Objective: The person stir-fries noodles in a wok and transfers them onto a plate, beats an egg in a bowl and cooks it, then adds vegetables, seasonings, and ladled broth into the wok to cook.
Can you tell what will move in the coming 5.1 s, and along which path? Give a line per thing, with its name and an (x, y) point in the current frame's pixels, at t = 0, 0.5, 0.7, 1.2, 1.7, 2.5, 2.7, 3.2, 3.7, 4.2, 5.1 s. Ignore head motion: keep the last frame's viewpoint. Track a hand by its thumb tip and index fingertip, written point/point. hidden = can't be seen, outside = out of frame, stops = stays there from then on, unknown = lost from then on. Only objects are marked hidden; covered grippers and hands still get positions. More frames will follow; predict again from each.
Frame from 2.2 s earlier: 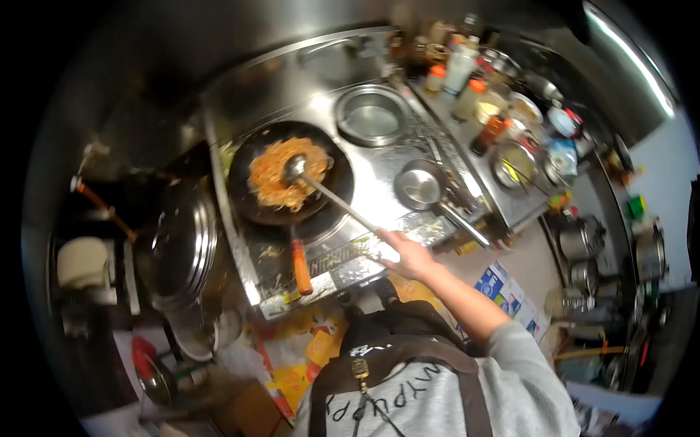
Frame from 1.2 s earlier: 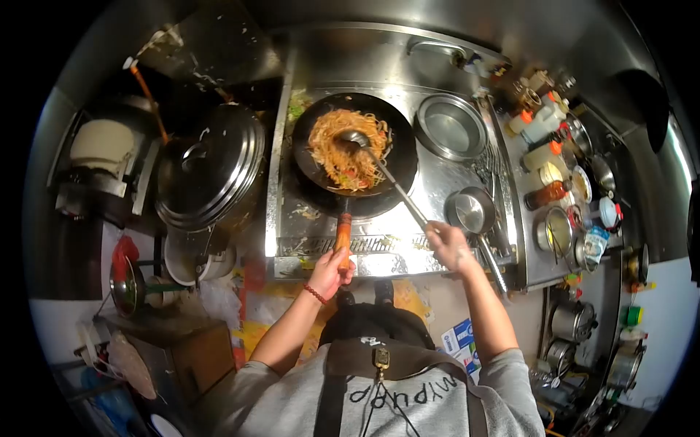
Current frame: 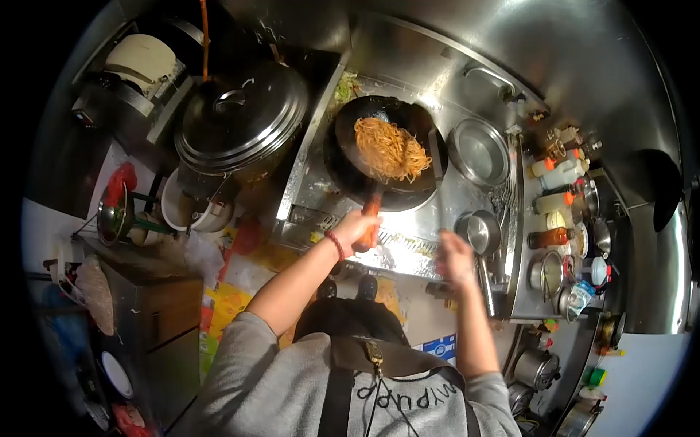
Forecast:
black wok with wooden handle: (390, 146) (383, 149) (382, 154) (393, 144) (378, 146) (114, 395) (102, 414) (98, 411) (102, 415) (100, 415) (93, 410)
long steel ladle with wooden grip: (440, 188) (431, 209) (440, 182) (420, 174) (406, 193) (143, 358) (121, 362) (99, 361) (102, 343) (105, 354) (102, 362)
stir-fried noodles: (390, 149) (378, 164) (389, 133) (392, 147) (363, 149) (117, 389) (108, 399) (102, 394) (106, 394) (108, 391) (111, 383)
left hand: (381, 216)/(377, 222) (376, 228)/(373, 231) (365, 259)/(365, 258) (392, 226)/(392, 226) (385, 245)/(381, 253) (171, 433)/(168, 429) (143, 426)/(144, 427) (120, 411)/(122, 414) stops
right hand: (443, 235)/(442, 234) (478, 264)/(477, 263) (473, 258)/(470, 259) (450, 236)/(452, 229) (458, 247)/(446, 251) (150, 359)/(155, 375) (113, 355)/(124, 365) (89, 360)/(93, 361) (88, 348)/(86, 344) (98, 351)/(98, 348) (94, 344)/(92, 342)

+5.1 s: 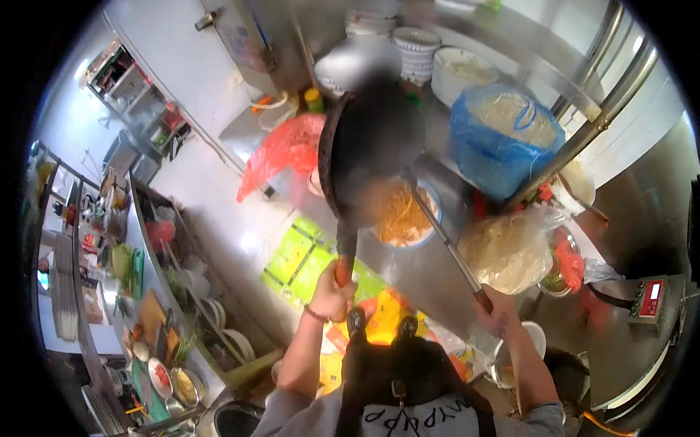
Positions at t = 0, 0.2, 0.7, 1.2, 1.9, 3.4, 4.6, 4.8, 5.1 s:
black wok with wooden handle: (372, 151) (374, 147) (378, 149) (381, 143) (380, 138) outside outside outside outside
long steel ladle with wooden grip: (435, 224) (450, 251) (448, 246) (446, 241) (456, 267) outside stops
left hand: (355, 282)/(349, 266) (359, 279)/(353, 262) (365, 284)/(357, 268) (373, 283)/(366, 266) (362, 288)/(356, 273) outside outside outside outside
right hand: (481, 302)/(485, 292) (486, 321)/(490, 309) (493, 310)/(496, 292) (509, 304)/(511, 287) (489, 344)/(497, 329) outside unknown

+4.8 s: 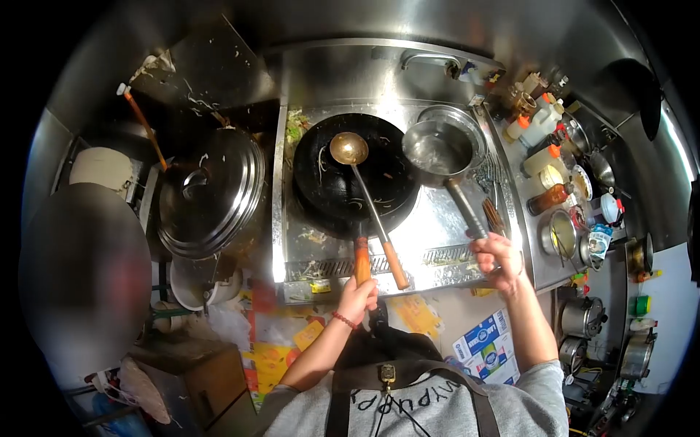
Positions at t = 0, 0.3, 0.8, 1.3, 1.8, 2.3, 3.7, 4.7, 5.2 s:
long steel ladle with wooden grip: (370, 205) (370, 205) (370, 205) (368, 213) (353, 218) (377, 231) (318, 271) (311, 264) (311, 264)
steel saucepan water scoop: (437, 151) (407, 169) (397, 158) (452, 142) (446, 137) stops
bamboo wok brush: (494, 221) (494, 221) (494, 221) (494, 221) (499, 210) (387, 171) (368, 178) (377, 178) (398, 165)
left hand: (374, 278)/(369, 280) (366, 293)/(356, 283) (368, 288)/(355, 278) (373, 265)/(390, 251) (385, 280)/(374, 270) (370, 276)/(387, 265) (351, 327)/(340, 318) (369, 281)/(358, 279) (366, 276)/(355, 276)
right hand: (484, 242)/(475, 234) (446, 254)/(444, 250) (477, 227)/(476, 205) (514, 176)/(520, 164) (509, 245)/(515, 228) (413, 174)/(406, 157) (379, 199)/(373, 192) (400, 179)/(389, 168) (403, 174)/(399, 168)

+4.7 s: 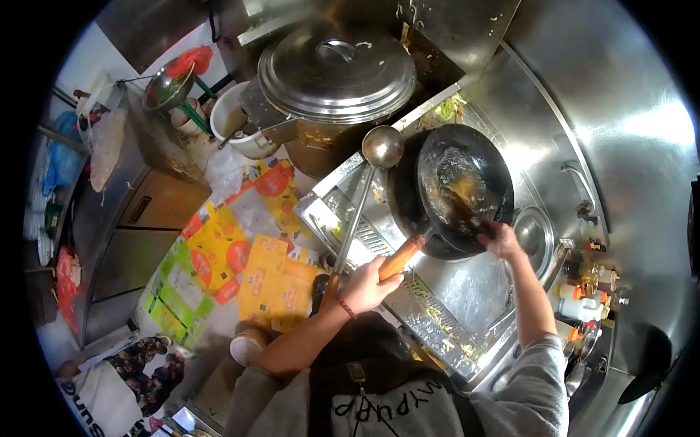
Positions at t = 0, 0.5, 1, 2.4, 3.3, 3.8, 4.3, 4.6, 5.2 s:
black wok with wooden handle: (465, 188) (464, 189) (462, 186) (487, 200) (529, 243) (531, 256) (477, 202) (476, 195) (485, 205)
long steel ladle with wooden grip: (357, 214) (357, 214) (357, 214) (357, 214) (357, 214) (357, 214) (357, 214) (357, 212) (488, 270)
bamboo wok brush: (468, 213) (494, 223) (514, 205) (520, 271) (466, 265) (478, 318) stops
left hand: (402, 282)/(392, 269) (400, 274)/(388, 263) (397, 275)/(388, 264) (432, 295)/(434, 291) (426, 313)/(434, 298) (432, 321)/(438, 307) (424, 279)/(421, 273) (348, 248)/(349, 238) (433, 276)/(435, 277)
right hand: (485, 234)/(486, 219) (495, 236)/(495, 228) (520, 219)/(525, 212) (530, 300)/(539, 284) (471, 306)/(484, 297) (438, 369)/(458, 361) (391, 370)/(393, 356) (317, 292)/(320, 287) (450, 392)/(451, 377)

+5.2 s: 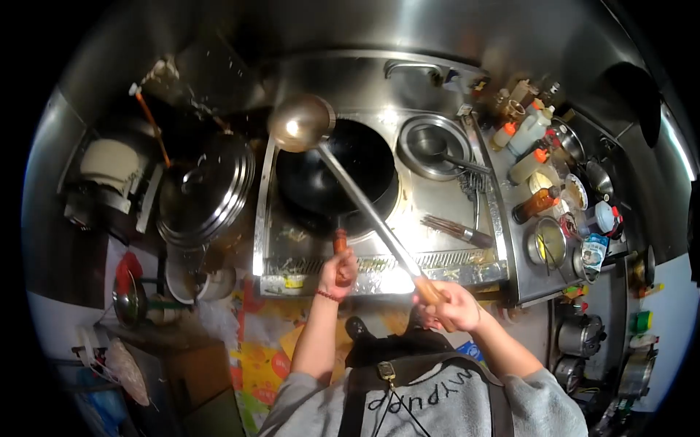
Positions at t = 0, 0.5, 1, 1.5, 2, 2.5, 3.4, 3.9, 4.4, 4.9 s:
black wok with wooden handle: (335, 169) (394, 147) (396, 144) (343, 174) (333, 170) stops
long steel ladle with wooden grip: (363, 205) (495, 215) (500, 231) (512, 221) (615, 169) (579, 150) (596, 161) (585, 137) (389, 215) (384, 219)
left hand: (344, 248)/(348, 247) (425, 265)/(418, 259) (427, 265)/(420, 259) (370, 256)/(369, 259) (346, 256)/(343, 260) (346, 319)/(338, 324) (364, 288)/(367, 293) (337, 343)/(335, 342) (320, 364)/(318, 364) (348, 334)/(349, 337)
right hand: (433, 309)/(422, 298) (515, 296)/(513, 287) (534, 300)/(537, 285) (531, 311)/(529, 298) (612, 204)/(609, 204) (587, 157)/(587, 158) (617, 183)/(604, 179) (626, 193)/(606, 186) (432, 265)/(426, 259) (434, 256)/(430, 239)

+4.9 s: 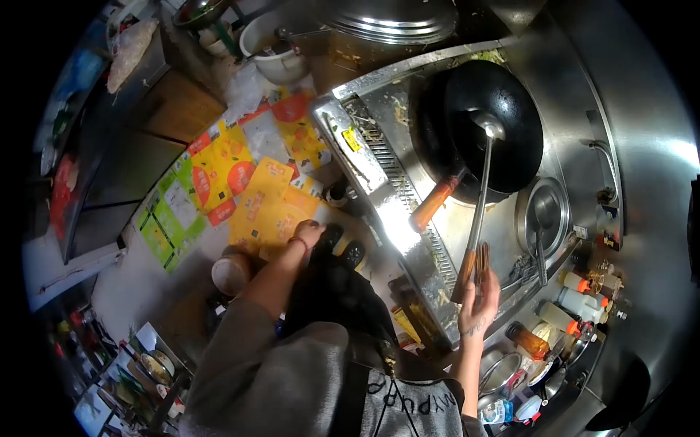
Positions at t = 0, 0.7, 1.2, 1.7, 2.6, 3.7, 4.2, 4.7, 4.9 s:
yellow egg tray: hidden hidden hidden hidden hidden (426, 388) (421, 343) (423, 299) (423, 298)
left hand: (322, 226)/(318, 227) (345, 191)/(350, 190) (345, 191)/(346, 192) (349, 187)/(349, 190) (255, 258)/(258, 259) (390, 384)/(391, 380) (395, 347)/(397, 342) (438, 307)/(445, 302) (440, 308)/(443, 302)
right hand: (477, 285)/(491, 272) (452, 341)/(454, 336) (456, 322)/(459, 315) (432, 324)/(437, 315) (358, 297)/(361, 284) (364, 385)/(367, 381) (333, 393)/(333, 393) (328, 357)/(327, 356) (341, 360)/(339, 358)

